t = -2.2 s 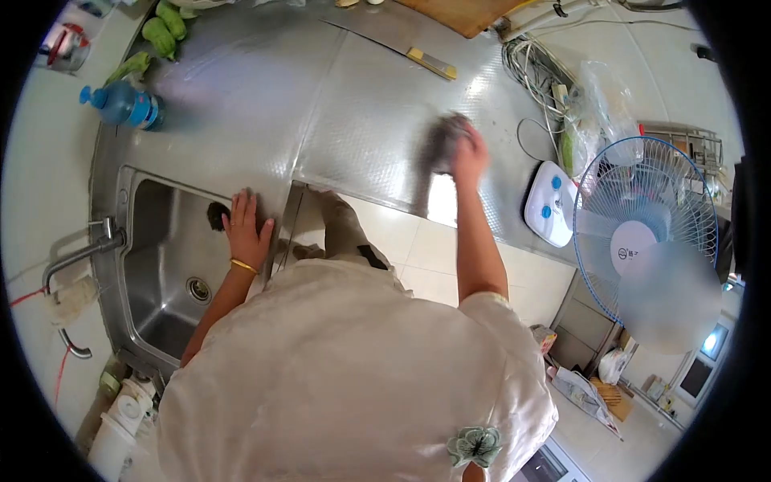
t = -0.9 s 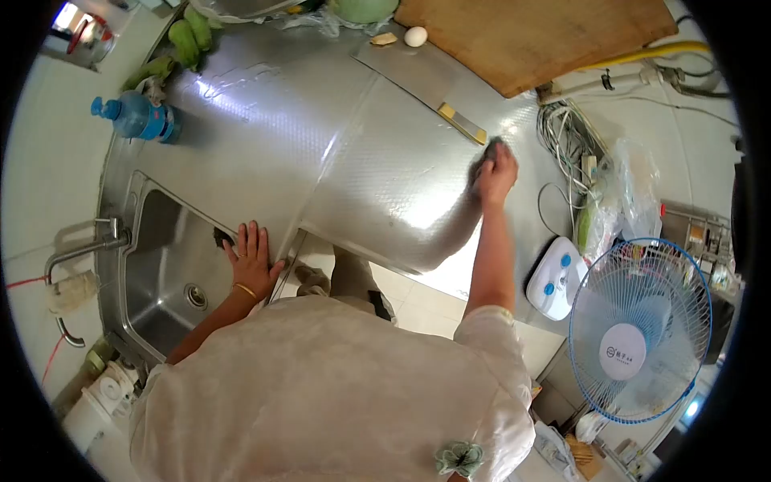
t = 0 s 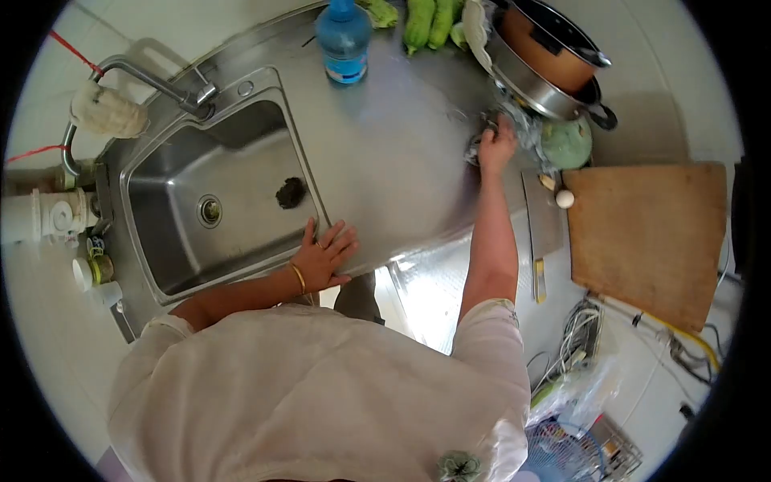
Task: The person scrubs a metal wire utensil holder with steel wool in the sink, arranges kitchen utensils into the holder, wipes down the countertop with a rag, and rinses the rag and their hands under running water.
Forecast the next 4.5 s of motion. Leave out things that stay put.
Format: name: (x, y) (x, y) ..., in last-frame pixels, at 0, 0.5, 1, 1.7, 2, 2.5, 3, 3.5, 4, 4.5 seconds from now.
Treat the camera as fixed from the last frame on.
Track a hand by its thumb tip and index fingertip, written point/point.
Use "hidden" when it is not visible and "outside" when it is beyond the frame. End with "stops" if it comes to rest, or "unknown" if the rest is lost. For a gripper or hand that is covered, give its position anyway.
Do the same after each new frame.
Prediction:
gray cleaning rag: (483, 140) (430, 85) (441, 85) (297, 97) (314, 72) (230, 92) (321, 105) (352, 146) (386, 193) (299, 243)
blue dish soap pump bottle: (345, 41) (345, 41) (345, 41) (244, 96) (174, 142) (171, 132) (270, 31) (273, 29) (276, 26) (280, 23)
left hand: (349, 279)/(356, 244) (348, 277)/(354, 243) (352, 79)/(288, 37) (253, 99)/(217, 84) (179, 153)/(137, 131) (169, 140)/(135, 123) (271, 19)/(239, 6) unknown
right hand: (485, 129)/(495, 113) (434, 84)/(439, 66) (446, 81)/(450, 65) (308, 117)/(302, 95) (313, 85)/(322, 61) (241, 99)/(232, 86) (326, 132)/(320, 108) unknown

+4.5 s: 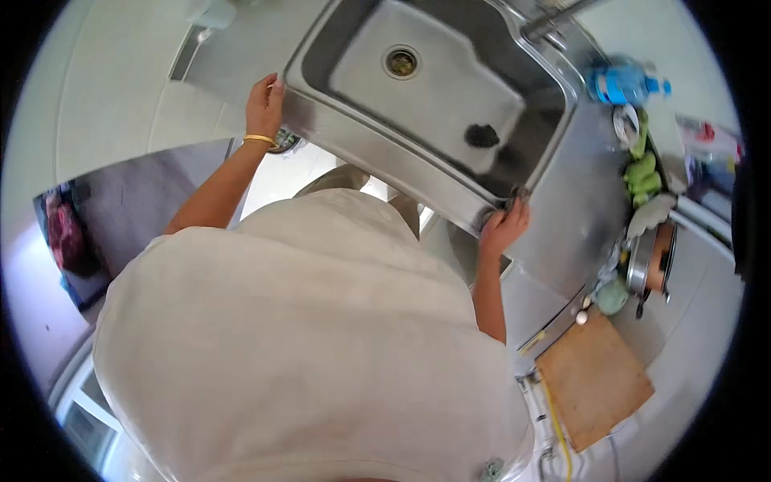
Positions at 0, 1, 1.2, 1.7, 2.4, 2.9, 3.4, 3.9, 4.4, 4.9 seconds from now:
gray cleaning rag: (511, 202) (232, 68) (264, 6) outside outside (580, 80) (552, 60) (475, 45) (460, 7) (450, 8)
left hand: (283, 83)/(276, 75) (212, 138)/(206, 132) (221, 112)/(213, 103) (277, 68)/(270, 54) (313, 48)/(310, 32) (382, 24)/(381, 18) (457, 22)/(451, 25) (473, 20)/(480, 39) outside outside
right hand: (502, 208)/(516, 194) (240, 80)/(233, 72) (260, 25)/(258, 13) outside (489, 3)/outside (580, 79)/(587, 71) (556, 57)/(568, 41) (519, 40)/(528, 34) (568, 33)/(564, 42) (470, 5)/(463, 4)

